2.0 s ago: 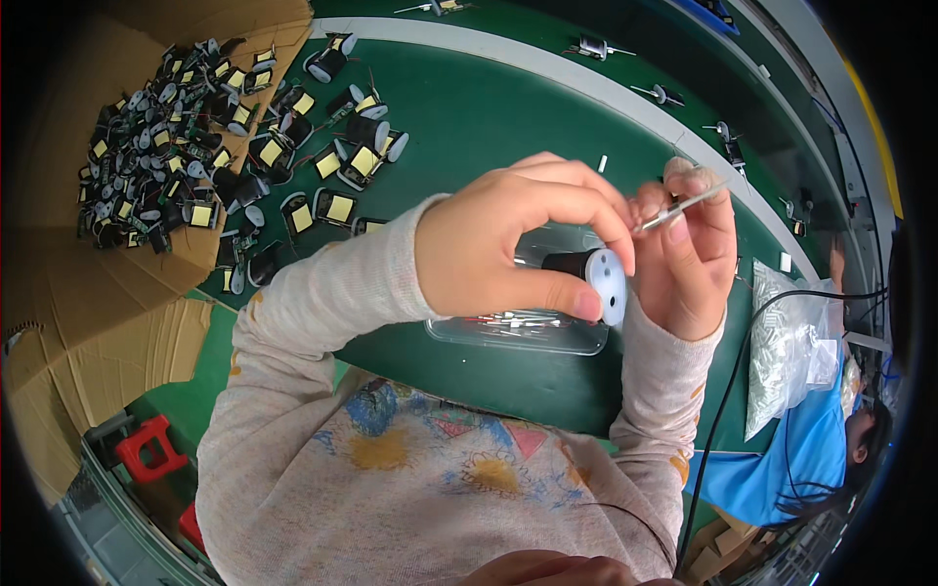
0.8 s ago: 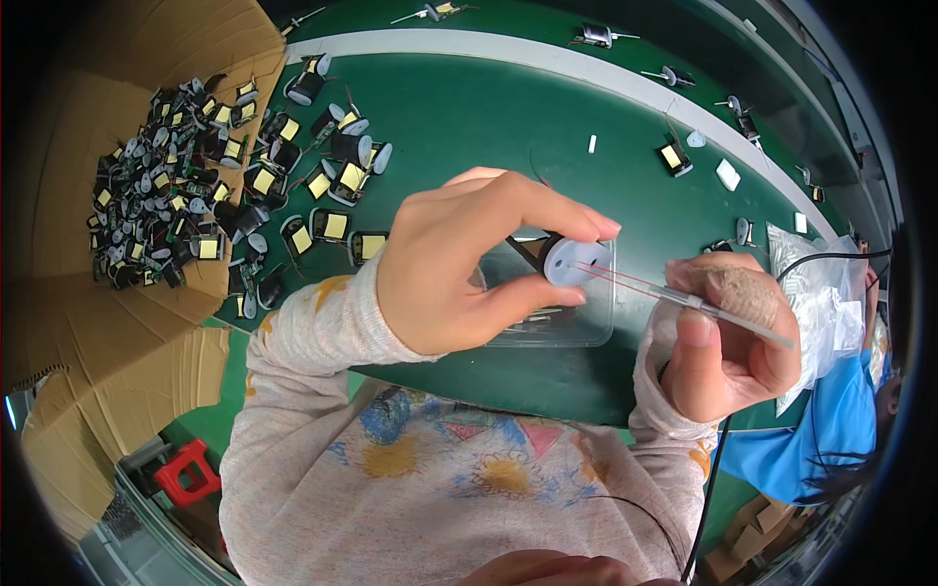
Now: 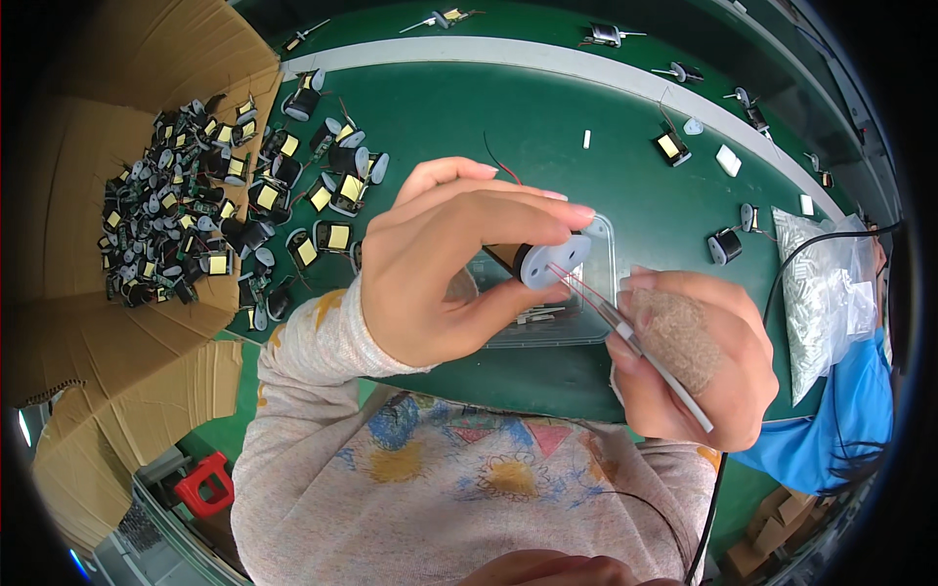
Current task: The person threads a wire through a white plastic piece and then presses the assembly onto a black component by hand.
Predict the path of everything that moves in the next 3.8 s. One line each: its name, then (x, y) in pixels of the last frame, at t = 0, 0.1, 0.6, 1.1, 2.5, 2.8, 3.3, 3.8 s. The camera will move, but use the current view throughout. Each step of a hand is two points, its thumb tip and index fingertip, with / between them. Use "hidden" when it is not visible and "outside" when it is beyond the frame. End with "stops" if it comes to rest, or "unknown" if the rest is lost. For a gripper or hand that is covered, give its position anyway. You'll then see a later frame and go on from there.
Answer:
black component with grey cap: (540, 261) (539, 262) (537, 269) (529, 283) (537, 11) stops
white rod with red wires: (639, 347) (626, 340) (589, 274) (580, 289) hidden hidden hidden hidden
black component with grey cap: hidden hidden hidden hidden (344, 135) (377, 166) (518, 173) (532, 140)
white rod with red wires: hidden hidden hidden hidden hidden (561, 222) (605, 195) (644, 169)
right hand: (618, 331)/(645, 313) (610, 322)/(634, 302) (611, 291)/(617, 262) (594, 301)/(591, 262) (541, 277)/(527, 264) (559, 235)/(552, 222) (621, 203)/(587, 194) (663, 176)/(646, 145)

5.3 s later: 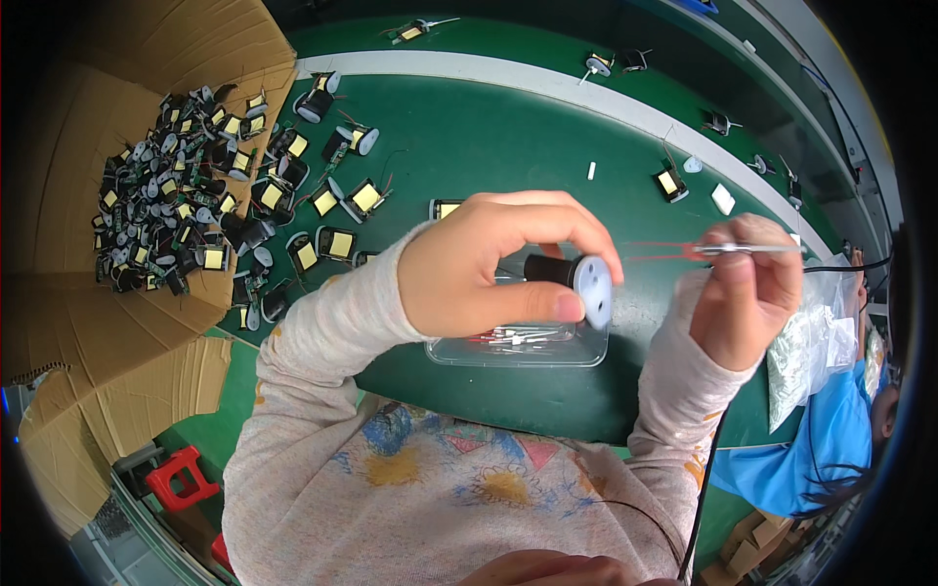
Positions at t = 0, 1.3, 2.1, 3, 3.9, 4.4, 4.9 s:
black component with grey cap: (575, 284) (613, 288) (603, 284) (605, 289) (616, 297) (615, 307) (602, 305)
white rod with red wires: (733, 249) (702, 392) (688, 383) (691, 381) (693, 385) (664, 374) (626, 311)
left hand: (583, 342)/(608, 289) (592, 326)/(602, 252) (583, 306)/(592, 248) (579, 316)/(592, 250) (586, 324)/(595, 255) (578, 332)/(602, 257) (564, 321)/(543, 291)
right hand: (722, 257)/(742, 230) (654, 380)/(697, 367) (636, 372)/(682, 352) (641, 363)/(682, 337) (641, 368)/(678, 347) (621, 356)/(659, 340) (633, 358)/(647, 304)

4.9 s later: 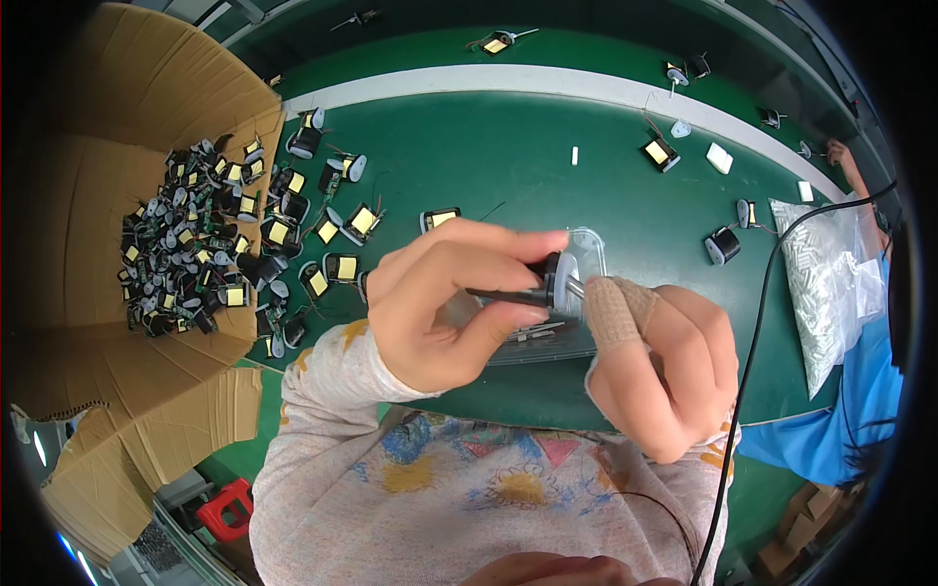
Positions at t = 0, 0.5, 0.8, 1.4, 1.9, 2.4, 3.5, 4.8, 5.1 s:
black component with grey cap: (536, 286) (520, 270) (524, 163) (453, 51) stops
white rod with red wires: (579, 289) (573, 268) (586, 162) (475, 34) stops
black component with grey cap: (441, 220) (441, 220) (441, 220) (441, 220) (425, 187) (403, 193) (490, 310) (517, 293) (521, 289)
white rod with red wires: hidden hidden hidden hidden hidden (517, 334) (599, 285) (648, 340) (621, 368)
left hand: (533, 309)/(505, 282) (538, 286)/(514, 249) (538, 170)/(535, 145) (425, 144)/(435, 124) (444, 180)/(443, 143) (449, 166)/(474, 133) (502, 368)/(527, 307) (524, 306)/(513, 259) (520, 298)/(504, 260)
right hand: (619, 338)/(608, 279) (599, 285)/(583, 246) (605, 164)/(590, 139) (531, 224)/(521, 209) (546, 309)/(530, 296) (552, 324)/(531, 312) (574, 295)/(594, 194) (614, 338)/(648, 299) (595, 348)/(633, 334)

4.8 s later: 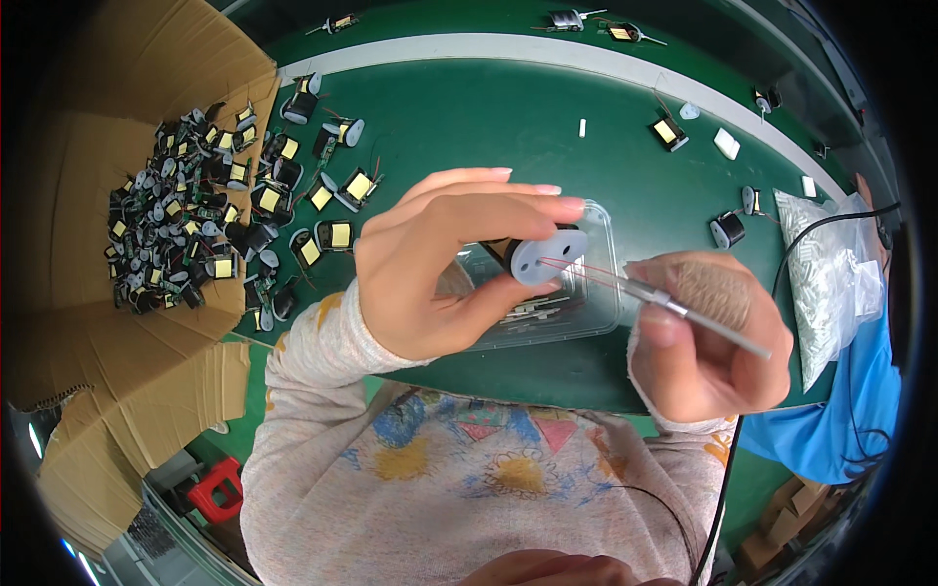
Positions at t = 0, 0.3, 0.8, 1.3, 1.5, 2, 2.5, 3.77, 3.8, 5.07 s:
black component with grey cap: (536, 255) (543, 251) (538, 243) (542, 251) (547, 254) (543, 252) (542, 253) (535, 263) (537, 263) (537, 283)
white rod with red wires: (677, 309) (656, 339) (650, 342) (666, 324) (679, 320) (651, 352) (649, 360) (637, 374) (640, 376) (579, 284)
left hand: (536, 273)/(532, 218) (531, 265)/(523, 219) (528, 258)/(514, 212) (536, 254)/(539, 223) (542, 260)/(543, 226) (534, 257)/(540, 222) (535, 261)/(538, 223) (532, 273)/(530, 231) (533, 275)/(530, 232) (537, 309)/(505, 266)
right hand: (641, 306)/(677, 267) (617, 318)/(664, 302) (604, 313)/(652, 296) (609, 305)/(659, 278) (628, 303)/(678, 272) (606, 324)/(651, 304) (600, 334)/(652, 314) (590, 344)/(634, 323) (589, 345)/(634, 326) (613, 315)/(609, 271)

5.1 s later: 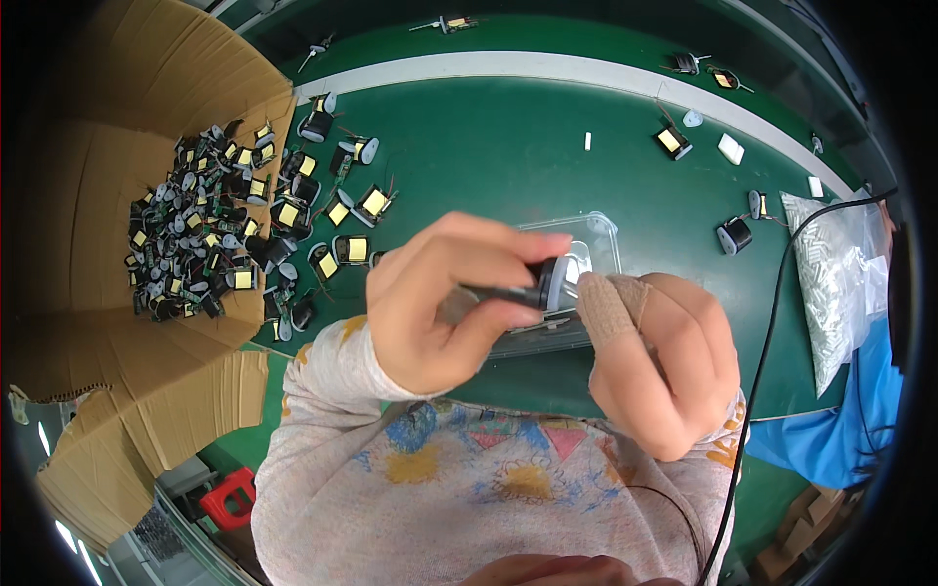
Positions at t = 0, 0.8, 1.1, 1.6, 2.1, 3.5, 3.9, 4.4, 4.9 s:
black component with grey cap: (531, 287) (529, 97) hidden hidden hidden (467, 42) stops
white rod with red wires: (572, 289) (573, 88) hidden hidden hidden (450, 54) stops
black component with grey cap: (374, 205) hidden hidden (378, 196) (470, 143) (483, 261) (514, 306) (527, 246) (538, 270)
white rod with red wires: hidden hidden hidden hidden (526, 308) (640, 219) (613, 241) (723, 247) (671, 329)
left hand: (539, 316)/(508, 275) (541, 90)/(537, 77) (515, 11)/outside (356, 205)/(365, 188) (467, 170)/(476, 124) (488, 327)/(514, 245) (514, 365)/(549, 296) (550, 297)/(547, 222) (550, 298)/(547, 244)
right hand: (615, 322)/(605, 277) (658, 166)/(684, 103) (556, 280)/(544, 252) (564, 287)/(551, 272) (553, 297)/(547, 286) (608, 261)/(598, 224) (586, 274)/(578, 215) (695, 262)/(709, 227) (622, 326)/(657, 297)

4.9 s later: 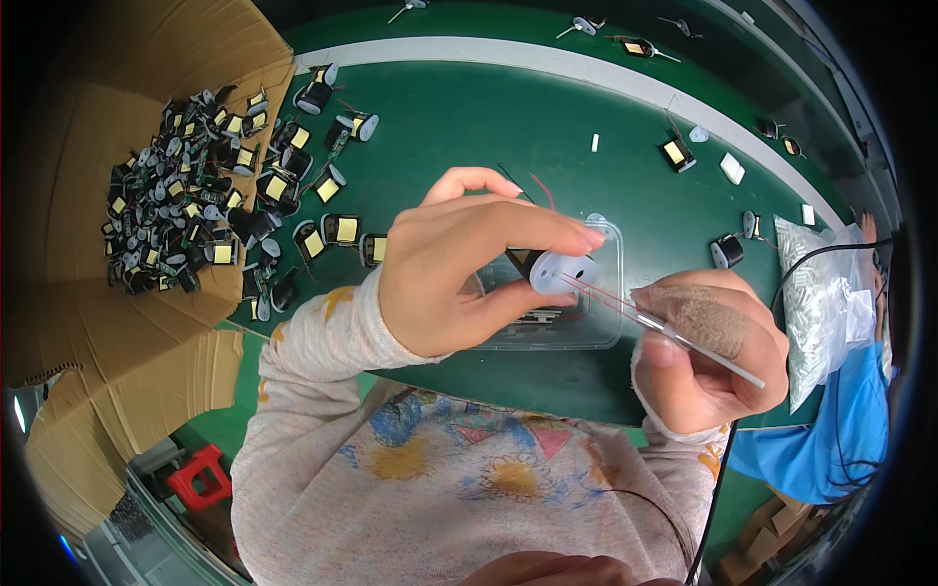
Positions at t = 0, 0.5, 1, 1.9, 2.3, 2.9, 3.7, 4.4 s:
white rod with red wires: (686, 343) (651, 345) (646, 351) (636, 373) (634, 380) (640, 379) (632, 368) (620, 336)
left hand: (557, 299)/(566, 246) (543, 268)/(558, 240) (506, 252)/(563, 231) (540, 282)/(555, 237) (549, 283)/(563, 243) (543, 282)/(562, 247) (526, 272)/(551, 239) (541, 298)/(551, 260)
right hand: (639, 336)/(676, 311) (628, 330)/(655, 311) (617, 324)/(646, 312) (602, 341)/(651, 324) (602, 344)/(647, 335) (606, 348)/(650, 337) (607, 336)/(643, 325) (604, 325)/(624, 297)

